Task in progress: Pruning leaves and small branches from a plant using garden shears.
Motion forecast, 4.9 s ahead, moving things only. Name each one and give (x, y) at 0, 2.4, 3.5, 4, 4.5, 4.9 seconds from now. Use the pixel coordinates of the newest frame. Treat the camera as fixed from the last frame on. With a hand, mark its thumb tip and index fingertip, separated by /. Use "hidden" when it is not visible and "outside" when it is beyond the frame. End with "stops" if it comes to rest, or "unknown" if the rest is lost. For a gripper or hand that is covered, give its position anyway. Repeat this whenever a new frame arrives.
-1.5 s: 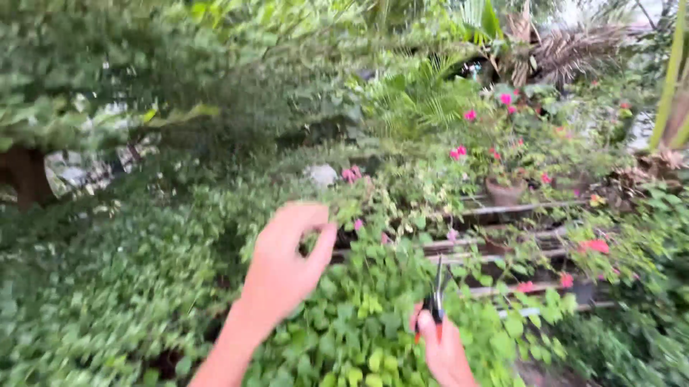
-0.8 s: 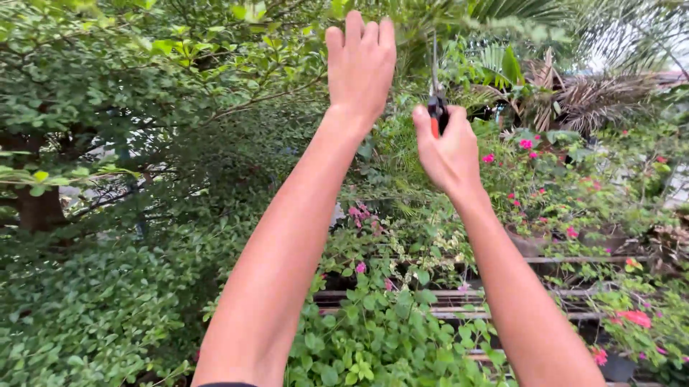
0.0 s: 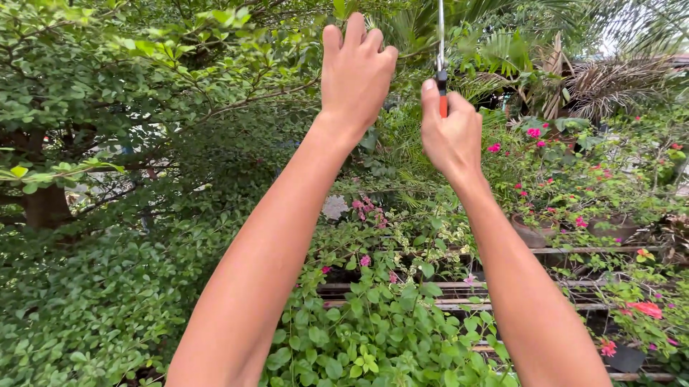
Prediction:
garden shears with black and orange handles: (442, 77) outside (373, 275) (366, 293) stops
left hand: (380, 65)/(380, 61) outside (337, 291)/(336, 285) (336, 303)/(336, 298) (335, 311)/(336, 307) (334, 321)/(335, 316)
right hand: (424, 85)/(435, 116) outside (366, 296)/(370, 311) (366, 313)/(364, 325) (364, 318)/(361, 325) (365, 327)/(366, 334)

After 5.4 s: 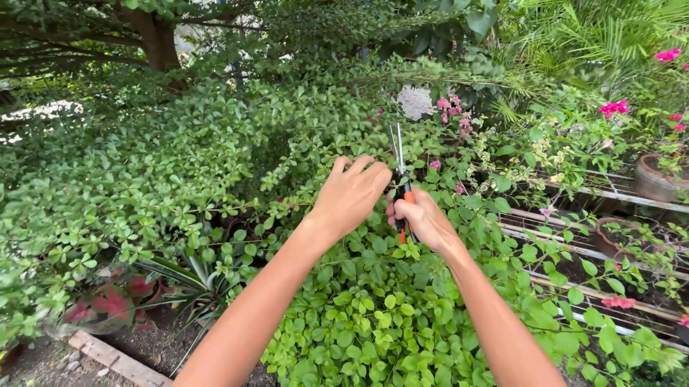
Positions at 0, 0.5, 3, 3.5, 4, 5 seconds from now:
garden shears with black and orange handles: (403, 181) (459, 181) hidden outside outside outside
left hand: (369, 192)/(380, 178) (375, 203)/(378, 170) outside outside outside outside
right hand: (399, 206)/(391, 201) (461, 219)/(425, 190) unknown

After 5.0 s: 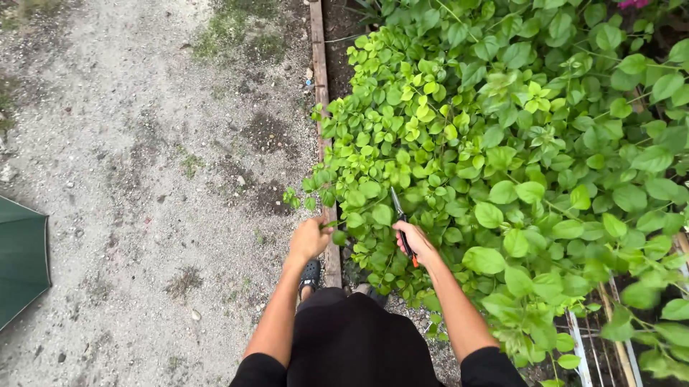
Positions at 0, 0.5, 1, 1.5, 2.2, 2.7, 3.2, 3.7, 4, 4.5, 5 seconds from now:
garden shears with black and orange handles: (402, 218) (390, 287) (386, 314) (381, 333) (441, 346) (473, 313) (468, 260) (453, 281) (484, 352) (478, 320) (449, 227)
green sprig with broad leaves: (357, 218) (278, 284) (248, 215) (259, 126) stops
long thin leafy shoot: hidden hidden hidden hidden (503, 306) (390, 229) (369, 220) (349, 202) (326, 199) (326, 209) (326, 215)
left hand: (329, 229)/(325, 228) (279, 305)/(274, 310) (246, 231)/(227, 230) (344, 227)/(349, 223) (536, 340)/(574, 288) (467, 291)/(469, 281) (420, 278)/(419, 268) (385, 250)/(386, 243) (350, 235)/(354, 228) (354, 246)/(357, 239) (347, 252)/(351, 245)
right hand: (395, 226)/(397, 237) (386, 301)/(387, 300) (381, 328)/(392, 311) (372, 347)/(387, 335) (438, 363)/(427, 341) (472, 326)/(452, 313) (464, 272)/(447, 269) (445, 296)/(444, 299) (483, 373)/(461, 361) (472, 335)/(463, 340) (441, 239)/(432, 246)

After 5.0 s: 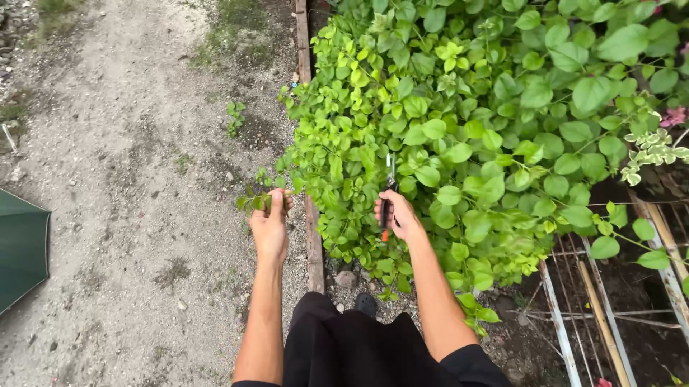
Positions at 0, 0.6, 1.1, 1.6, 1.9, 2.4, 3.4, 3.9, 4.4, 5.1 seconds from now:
garden shears with black and orange handles: (391, 185) (372, 271) (407, 305) (382, 319) (365, 292) (326, 241) (314, 219) (313, 195) (313, 194) (304, 234)
long thin leafy shoot: (289, 187) (240, 236) (249, 269) (207, 77) (267, 131) stops
bushy green leafy sprig: (274, 166) (274, 166) (274, 166) (274, 166) (274, 166) (274, 166) (279, 158) (276, 151) (275, 164) (234, 106)
left hand: (275, 194)/(281, 190) (209, 235)/(215, 238) (228, 239)/(223, 244) (228, 190)/(225, 191) (259, 319)/(265, 314) (269, 282)/(268, 282) (294, 188)/(295, 192) (294, 183)/(296, 183) (290, 194)/(292, 194) (213, 152)/(225, 156)
right hand: (382, 197)/(376, 204) (376, 286)/(367, 288) (402, 323)/(393, 315) (374, 333)/(371, 322) (357, 303)/(358, 301) (322, 252)/(324, 258) (307, 225)/(310, 231) (306, 201)/(307, 205) (304, 202)/(307, 207) (294, 239)/(296, 240)

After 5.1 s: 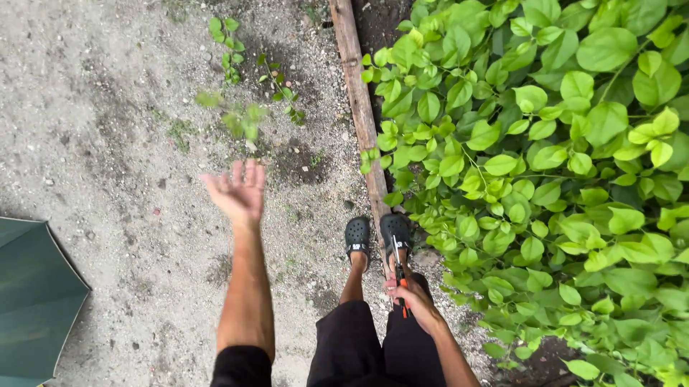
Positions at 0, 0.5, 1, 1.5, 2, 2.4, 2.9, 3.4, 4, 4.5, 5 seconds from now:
garden shears with black and orange handles: (399, 271) (376, 240) (382, 213) (388, 205) (384, 253) (377, 188) (397, 119) (387, 127) (373, 225) (444, 243) (437, 201)
bushy green leafy sprig: (237, 114) (232, 94) stops
tiny green leaf tip: (369, 159) (363, 159) (363, 159) (362, 162) (220, 106) hidden hidden hidden hidden hidden hidden
short green leafy sprig: (371, 67) (371, 67) (371, 67) (371, 67) (371, 67) (371, 67) (366, 75) (364, 91) (202, 19) hidden hidden
left hand: (225, 182)/(242, 174) (369, 165)/(369, 167) (365, 162)/(364, 170) (364, 167)/(362, 175) (240, 124)/(223, 116) (349, 87)/(330, 52) (375, 87)/(373, 91) (362, 117)/(362, 117) (242, 100)/(195, 86) (315, 267)/(311, 261) unknown
right hand: (393, 289)/(388, 277) (365, 243)/(368, 250) (377, 230)/(378, 237) (379, 206)/(377, 213) (373, 265)/(377, 274) (368, 206)/(361, 199) (388, 136)/(381, 134) (378, 142)/(370, 143) (363, 241)/(365, 256) (437, 256)/(422, 246) (441, 211)/(417, 214)

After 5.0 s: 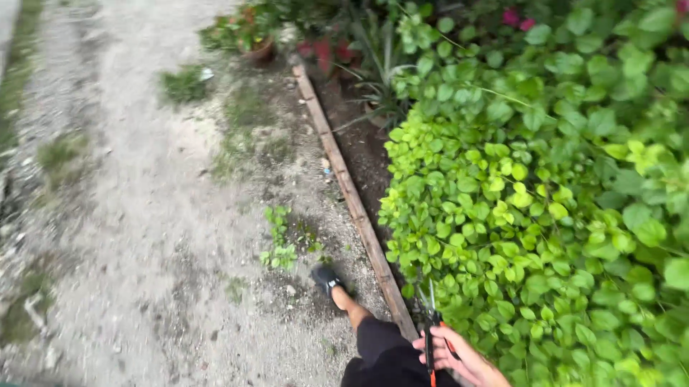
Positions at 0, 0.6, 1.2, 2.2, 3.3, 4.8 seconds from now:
garden shears with black and orange handles: (434, 317) (384, 240) (387, 220) (379, 199) (378, 173) (387, 229)
right hand: (437, 324)/(422, 331) (386, 250)/(371, 254) (383, 227)/(370, 234) (380, 207)/(370, 206) (377, 178)/(371, 186) (383, 234)/(377, 237)

